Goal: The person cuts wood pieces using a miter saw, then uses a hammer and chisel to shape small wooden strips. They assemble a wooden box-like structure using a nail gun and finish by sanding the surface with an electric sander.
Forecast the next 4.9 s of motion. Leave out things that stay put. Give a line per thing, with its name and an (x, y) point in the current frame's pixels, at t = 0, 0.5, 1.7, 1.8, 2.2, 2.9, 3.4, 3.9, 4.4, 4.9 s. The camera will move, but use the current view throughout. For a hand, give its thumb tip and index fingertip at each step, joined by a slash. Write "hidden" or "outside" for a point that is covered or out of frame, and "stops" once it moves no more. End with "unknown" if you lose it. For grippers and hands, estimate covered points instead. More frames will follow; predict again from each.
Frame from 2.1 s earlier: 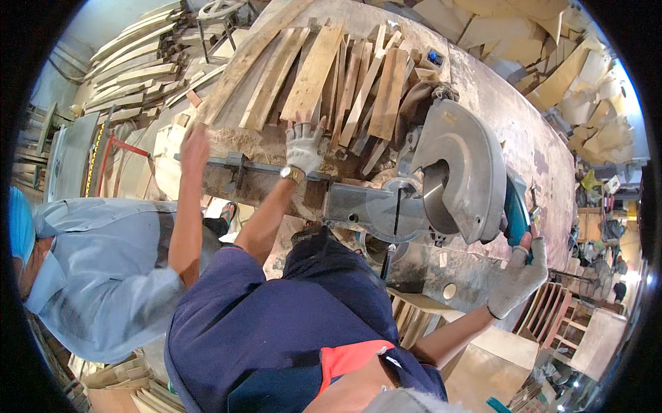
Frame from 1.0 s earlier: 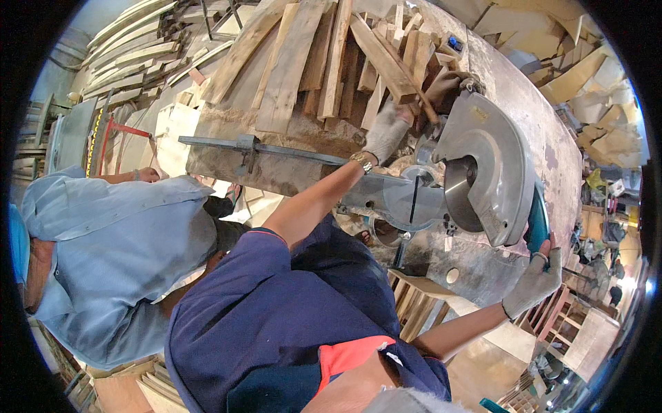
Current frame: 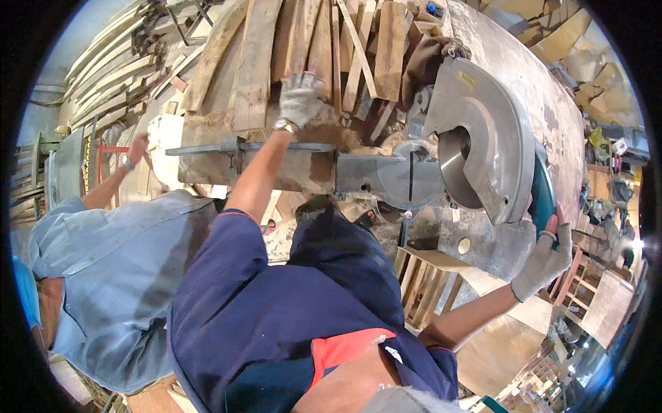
miter saw head with teal handle: (488, 147) (488, 147) (488, 147) (488, 147) (488, 147) (488, 147) (488, 147) (488, 147) (488, 147) (479, 162)
long straight wooden strip: (322, 46) (326, 49) (321, 194) (321, 180) (305, 183) (372, 172) (343, 144) (328, 169) (345, 160) (346, 153)
left hand: (314, 104)/(324, 75) (327, 105)/(330, 91) (316, 220)/(341, 222) (318, 204)/(342, 211) (323, 223)/(319, 216) (330, 185)/(321, 176) (310, 151)/(300, 143) (315, 173)/(291, 186) (364, 184)/(362, 182) (331, 162)/(321, 141)
right hand: (556, 216)/(561, 206) (555, 221)/(561, 211) (542, 183)/(541, 183) (542, 180)/(541, 181) (540, 177)/(541, 177) (527, 165)/(532, 161) (512, 203)/(514, 187) (517, 198)/(516, 179) (510, 194)/(521, 170) (509, 196)/(519, 173)

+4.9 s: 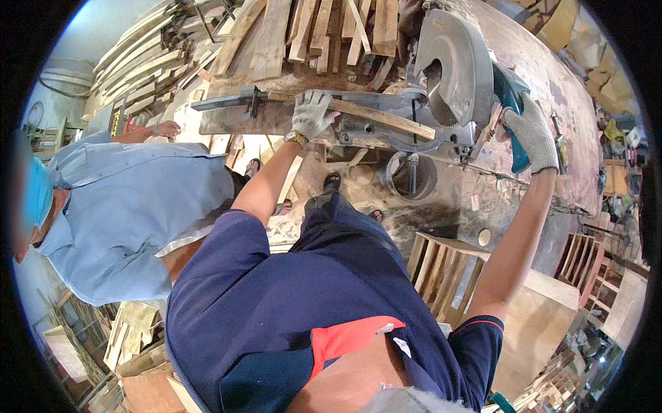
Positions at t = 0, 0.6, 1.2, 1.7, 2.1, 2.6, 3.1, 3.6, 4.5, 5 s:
miter saw head with teal handle: (463, 74) (462, 86) (449, 108) (462, 88) (479, 57) (470, 57) stops
long straight wooden strip: (354, 110) (339, 105) (334, 104) (332, 116) (248, 170) (183, 303) hidden hidden hidden hidden
curved grey wooden strip: hidden hidden hidden hidden hidden (485, 136) (485, 136) (490, 126) (498, 111) (541, 178)
left hand: (339, 115)/(329, 96) (319, 113)/(318, 97) (314, 110)/(313, 97) (305, 127)/(302, 116) (255, 181)/(261, 182) (212, 226)/(223, 217) (292, 132)/(291, 128) (326, 82)/(324, 75) (435, 176)/(429, 180) (485, 131)/(479, 118)
right hand: (504, 110)/(513, 97) (496, 129)/(503, 124) (455, 174)/(474, 154) (484, 139)/(495, 124) (531, 77)/(514, 70) (407, 108)/(419, 106) (419, 115)/(422, 117) (432, 201)/(429, 199) (482, 144)/(481, 148) (514, 209)/(512, 216)

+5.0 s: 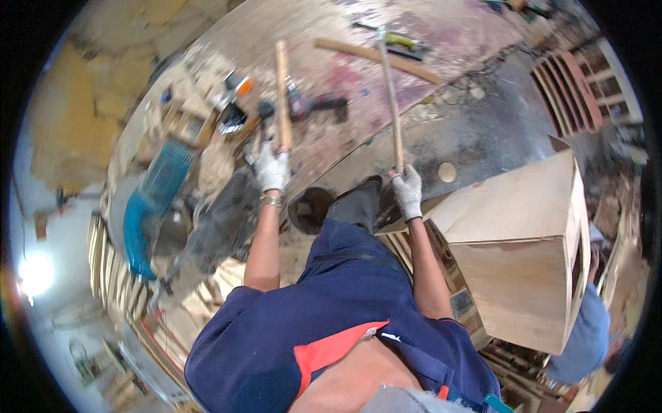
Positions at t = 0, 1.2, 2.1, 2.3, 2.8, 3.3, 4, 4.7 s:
curved grey wooden strip: (392, 101) (424, 6) (432, 15) stops
curved pale wooden strip: (282, 95) (448, 49) (476, 52) (465, 27) (404, 8) (398, 12) (431, 18) (447, 30)
claw hammer: (258, 174) (258, 174) (247, 176) (263, 146) (456, 18) (477, 39) (497, 49) (509, 26)
left hand: (283, 150)/(271, 144) (408, 43)/(395, 48) (254, 189)/(252, 205) (259, 169)/(260, 185) (456, 42)/(449, 40) (416, 37)/(397, 38) (442, 36)/(443, 31) (459, 42)/(453, 29)
right hand: (388, 171)/(397, 176) (445, 22)/(453, 17) (474, 87)/(482, 85) (472, 60)/(478, 58) (444, 34)/(440, 35) (469, 46)/(469, 50) (492, 59)/(492, 64) (503, 33)/(502, 37)

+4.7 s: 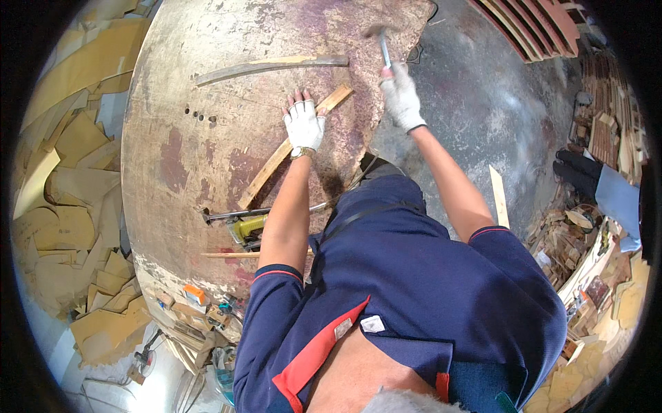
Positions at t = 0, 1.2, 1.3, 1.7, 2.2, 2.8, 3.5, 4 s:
curved pale wooden strip: (291, 141) (291, 142) (292, 142) (293, 143) (292, 143) (292, 143) (302, 131) (304, 128)
claw hammer: (386, 60) (366, 107) (369, 93) (380, 92) (375, 111) (379, 111) (359, 100) (316, 143)
left hand: (324, 109)/(305, 91) (322, 108)/(302, 91) (322, 109)/(303, 92) (325, 112)/(317, 101) (326, 113)/(320, 100) (325, 116)/(309, 96) (277, 169)/(275, 163) (305, 155)/(275, 145)
right hand: (382, 68)/(385, 69) (366, 109)/(371, 110) (372, 107)/(376, 104) (379, 100)/(381, 103) (375, 117)/(383, 121) (382, 117)/(387, 118) (373, 96)/(377, 94) (346, 124)/(347, 119)

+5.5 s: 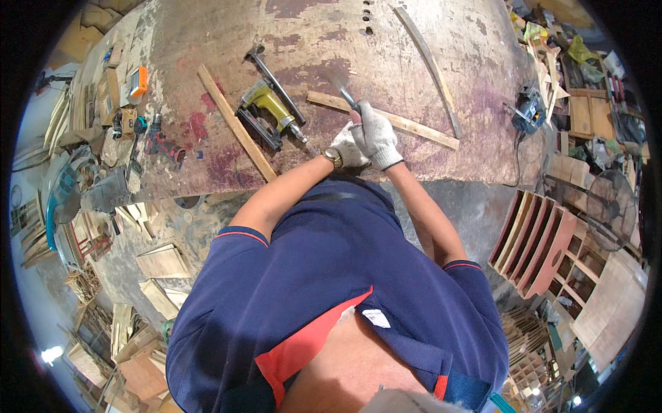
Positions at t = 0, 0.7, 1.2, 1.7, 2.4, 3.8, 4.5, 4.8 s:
curved grey wooden strip: (432, 68) (432, 68) (432, 68) (432, 68) (432, 68) (385, 85) (384, 89) (383, 100)
curved pale wooden strip: (385, 118) (373, 113) (380, 112) (344, 54) (331, 53) stops
claw hammer: (352, 102) (460, 118) (457, 115) (457, 124) (403, 137) (410, 61) (407, 70) (417, 93)
left hand: (371, 159)/(376, 139) (342, 114)/(348, 102) (334, 111)/(337, 98) (294, 71)/(287, 72) (362, 119)/(378, 104) (368, 150)/(378, 125) (374, 149)/(381, 120) (365, 126)/(359, 110)
right hand: (354, 116)/(361, 114) (447, 122)/(454, 127) (447, 123)/(453, 126) (445, 129)/(455, 134) (397, 153)/(404, 154) (407, 67)/(410, 68) (403, 78)/(407, 84) (413, 99)/(408, 107)

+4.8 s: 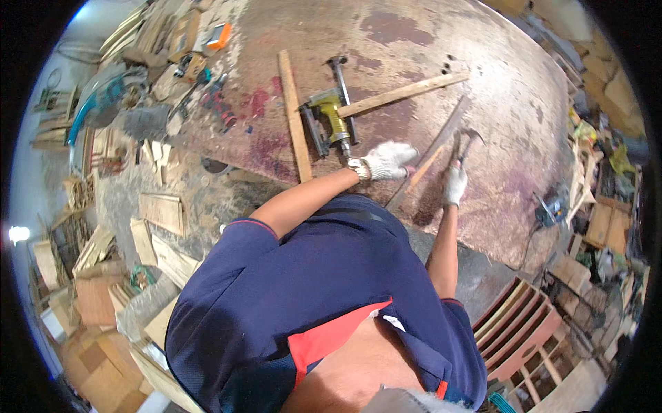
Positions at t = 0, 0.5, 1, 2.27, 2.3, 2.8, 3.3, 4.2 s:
curved golden-brown wooden strip: (295, 117) (291, 116) (415, 130) (458, 176) stops
claw hammer: (462, 156) (470, 166) (456, 189) (445, 204) (446, 204) (465, 214) (459, 203) (449, 217)
left hand: (407, 168)/(407, 151) (301, 133)/(290, 126) (404, 157)/(401, 136) (422, 211)/(434, 192) (424, 210)/(435, 191) (428, 207)/(438, 180) (430, 205)/(436, 181) (420, 198)/(411, 204)
right hand: (457, 159)/(450, 166) (463, 166)/(456, 175) (450, 191)/(439, 197) (445, 211)/(445, 216) (445, 210)/(445, 215) (456, 219)/(455, 222) (451, 213)/(449, 218) (415, 203)/(420, 213)

